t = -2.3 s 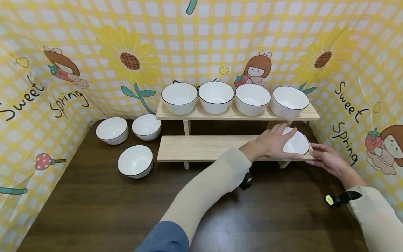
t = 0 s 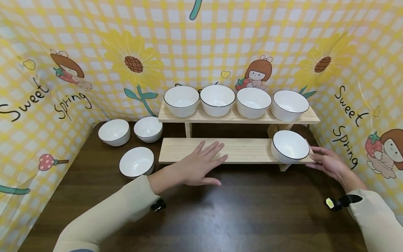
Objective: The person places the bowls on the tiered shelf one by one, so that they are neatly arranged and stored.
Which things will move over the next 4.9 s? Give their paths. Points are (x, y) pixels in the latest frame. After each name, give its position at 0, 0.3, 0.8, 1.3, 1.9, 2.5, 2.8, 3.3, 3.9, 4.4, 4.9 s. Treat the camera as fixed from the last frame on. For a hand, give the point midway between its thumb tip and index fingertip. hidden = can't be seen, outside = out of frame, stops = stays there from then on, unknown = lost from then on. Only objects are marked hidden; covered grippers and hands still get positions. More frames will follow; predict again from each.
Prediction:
left hand: (218, 169) (202, 167) (180, 168) (160, 165) (141, 162) (136, 160) stops

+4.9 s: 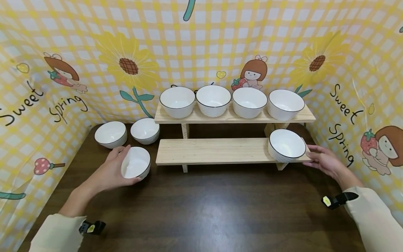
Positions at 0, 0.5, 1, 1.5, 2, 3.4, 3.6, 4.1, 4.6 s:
white bowl with dark rim: (134, 164) (139, 162) (148, 156) (160, 151) (172, 150) (203, 149) (209, 147) (225, 147) (235, 145)
left hand: (130, 161) (135, 159) (143, 153) (156, 149) (166, 148) (198, 146) (204, 145) (219, 145) (229, 143)

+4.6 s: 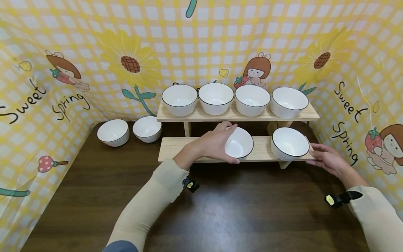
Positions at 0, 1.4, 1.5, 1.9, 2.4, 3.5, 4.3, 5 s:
white bowl with dark rim: (237, 143) (254, 143) stops
left hand: (231, 141) (248, 141) (248, 141) (251, 141) (251, 141) (246, 154) unknown

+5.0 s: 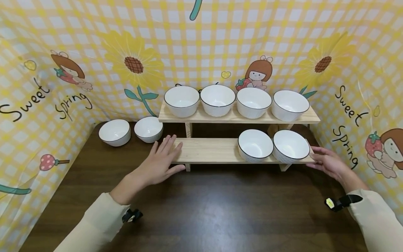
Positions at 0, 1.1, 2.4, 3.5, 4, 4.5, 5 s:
left hand: (178, 154) (120, 135) (111, 127) (110, 132) (110, 132) (110, 135) (116, 137)

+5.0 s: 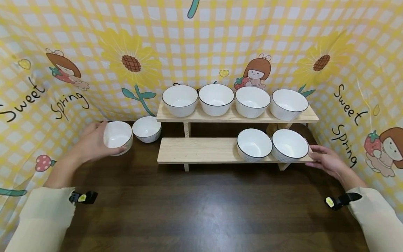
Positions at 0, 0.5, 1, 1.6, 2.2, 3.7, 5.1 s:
white bowl with dark rim: (117, 137) (128, 141) (141, 143) (158, 145) (176, 147) (213, 147) (220, 146)
left hand: (113, 137) (123, 137) (137, 141) (154, 142) (171, 144) (207, 144) (216, 144)

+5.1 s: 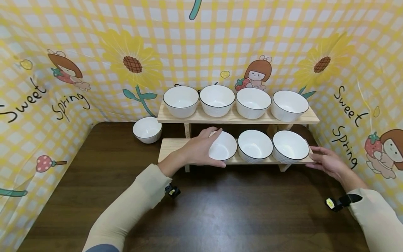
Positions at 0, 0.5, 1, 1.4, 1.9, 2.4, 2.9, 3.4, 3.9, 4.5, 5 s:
left hand: (217, 145) (216, 150) (205, 160) (190, 165) (171, 166) (155, 161) (143, 148) (140, 135) (144, 128) stops

